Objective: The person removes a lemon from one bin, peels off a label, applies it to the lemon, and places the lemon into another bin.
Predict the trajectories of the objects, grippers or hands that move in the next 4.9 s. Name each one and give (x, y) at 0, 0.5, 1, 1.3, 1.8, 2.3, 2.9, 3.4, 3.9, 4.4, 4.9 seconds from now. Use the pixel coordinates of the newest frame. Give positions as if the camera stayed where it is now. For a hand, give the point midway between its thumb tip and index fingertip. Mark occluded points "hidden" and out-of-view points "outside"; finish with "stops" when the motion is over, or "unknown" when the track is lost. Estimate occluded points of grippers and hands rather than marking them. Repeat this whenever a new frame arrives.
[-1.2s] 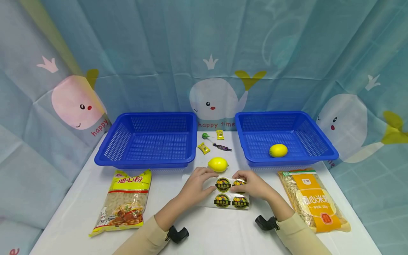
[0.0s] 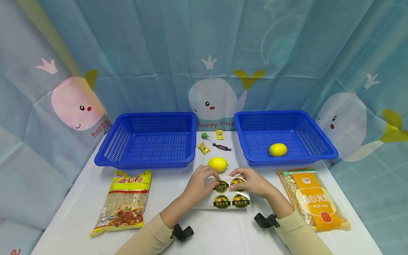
yellow lemon: (218, 164) (218, 164) (218, 164) (218, 164) (218, 164) (218, 165) (221, 168) (221, 174) stops
round black and gold label: (221, 186) (221, 184) (216, 179) (215, 181) (212, 182) (209, 182) (208, 182) (210, 180) (212, 180) (213, 179) (215, 176)
left hand: (216, 183) (215, 181) (209, 178) (209, 180) (207, 181) (205, 182) (203, 181) (206, 178) (208, 178) (208, 176) (211, 175)
right hand: (225, 185) (226, 186) (227, 183) (229, 184) (226, 178) (216, 165) (215, 165) (216, 169) (214, 173) (214, 173) (217, 171)

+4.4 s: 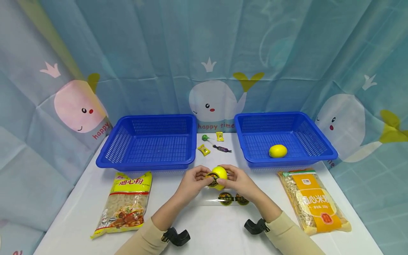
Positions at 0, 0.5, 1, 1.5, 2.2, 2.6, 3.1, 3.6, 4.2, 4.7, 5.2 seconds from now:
round black and gold label: (213, 180) (216, 177) (216, 179) (216, 179) (221, 179) (219, 179) (215, 178) (214, 178) (216, 172) (216, 175) (214, 176)
left hand: (209, 178) (211, 176) (214, 179) (214, 180) (218, 183) (215, 182) (209, 173) (206, 172) (207, 169) (209, 173) (206, 173)

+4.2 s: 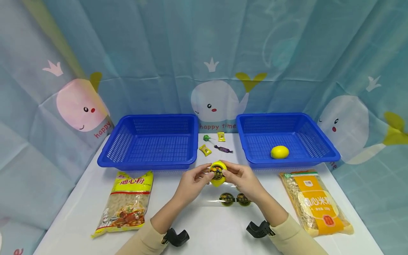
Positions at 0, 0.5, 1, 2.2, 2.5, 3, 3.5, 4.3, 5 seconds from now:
yellow lemon: (217, 174) (217, 175) (217, 176) (216, 174) (216, 174) (217, 175) (223, 173) (240, 165) (253, 151)
round black and gold label: (217, 172) (217, 175) (216, 176) (213, 174) (213, 174) (215, 175) (220, 173) (239, 163) (256, 149)
left hand: (209, 169) (210, 173) (207, 173) (214, 175) (213, 175) (216, 175) (222, 173) (237, 163) (251, 150)
right hand: (217, 168) (215, 171) (217, 170) (246, 157) (274, 147) (312, 141) (332, 148) stops

